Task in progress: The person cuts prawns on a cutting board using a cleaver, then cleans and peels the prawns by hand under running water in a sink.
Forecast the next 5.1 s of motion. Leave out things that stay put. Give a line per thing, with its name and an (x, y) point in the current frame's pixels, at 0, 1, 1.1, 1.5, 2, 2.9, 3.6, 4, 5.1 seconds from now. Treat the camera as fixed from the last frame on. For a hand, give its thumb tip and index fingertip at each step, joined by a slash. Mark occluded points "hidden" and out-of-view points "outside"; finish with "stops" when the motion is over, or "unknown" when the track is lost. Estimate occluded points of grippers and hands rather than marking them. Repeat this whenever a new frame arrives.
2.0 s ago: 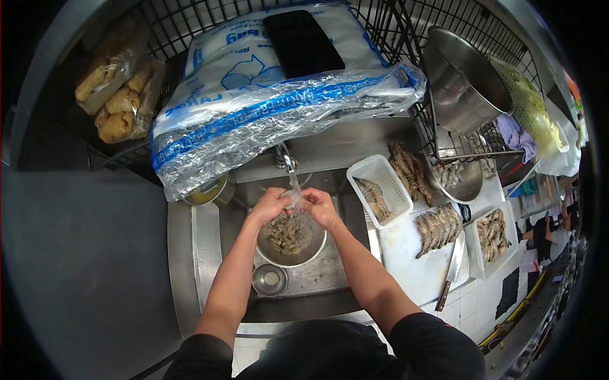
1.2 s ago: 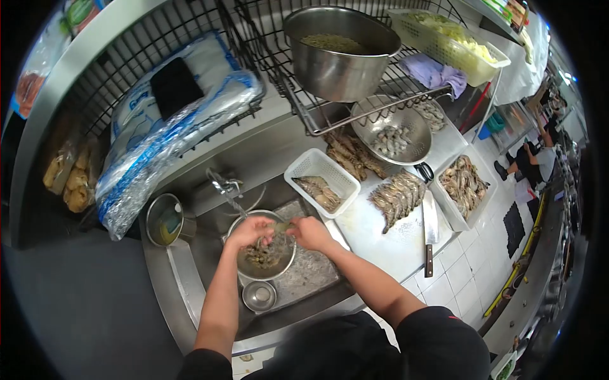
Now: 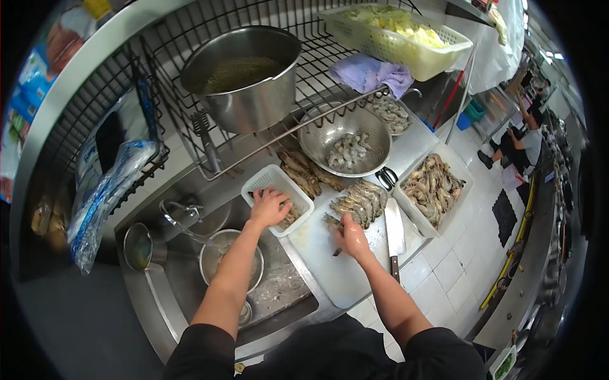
raw prawn: (336, 226) (203, 242) (202, 240) (193, 232) (191, 234) (191, 235) (203, 241) stops
left hand: (289, 202)/(286, 195) (194, 232)/(198, 226) (196, 233)/(199, 227) (193, 230)/(196, 219) (185, 231)/(187, 220) (182, 229)/(184, 219) (201, 241)/(208, 240) (199, 240)/(203, 240) (199, 239)/(201, 238)
right hand: (334, 230)/(342, 220) (204, 233)/(202, 230) (205, 234)/(204, 232) (197, 242)/(194, 236) (237, 254)/(237, 253) (223, 245)/(224, 245) (211, 240)/(206, 236) (206, 239)/(204, 236) (206, 239)/(203, 233)

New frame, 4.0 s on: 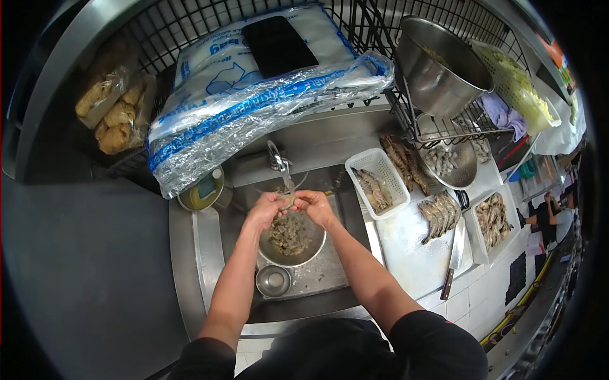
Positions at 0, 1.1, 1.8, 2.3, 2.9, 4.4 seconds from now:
raw prawn: (287, 199) (290, 197) (292, 197) (350, 206) (379, 185) hidden
left hand: (289, 197)/(292, 198) (286, 195)/(287, 195) (289, 192)/(289, 194) (340, 201)/(342, 196) (381, 183)/(386, 176) (284, 181)/(292, 185)
right hand: (294, 198)/(291, 194) (294, 198)/(292, 191) (293, 195)/(292, 191) (358, 216)/(362, 211) (382, 192)/(384, 188) (287, 199)/(293, 188)

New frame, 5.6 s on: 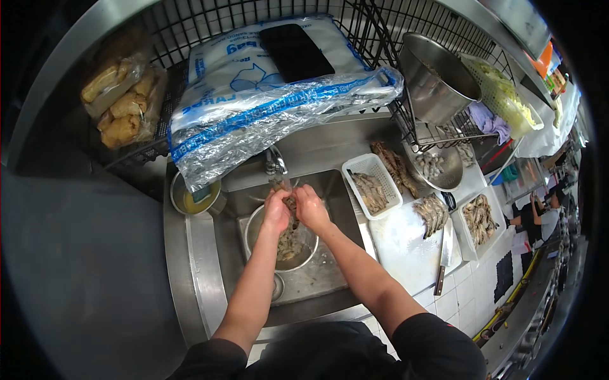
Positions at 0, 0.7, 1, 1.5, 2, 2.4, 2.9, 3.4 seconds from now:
raw prawn: (290, 203) (283, 186) (281, 187) (297, 204) (289, 201) (286, 202) (288, 197) (308, 215)
left hand: (284, 188)/(284, 181) (288, 190)/(290, 176) (281, 190)/(278, 171) (296, 202)/(300, 204) (284, 201)/(289, 201) (285, 202)/(287, 200) (285, 194)/(285, 194) (302, 221)/(304, 216)
right hand: (297, 195)/(295, 192) (291, 203)/(291, 195) (295, 199)/(296, 200) (308, 204)/(304, 194) (290, 200)/(286, 196) (290, 200)/(287, 195) (291, 196)/(289, 193) (312, 210)/(312, 205)

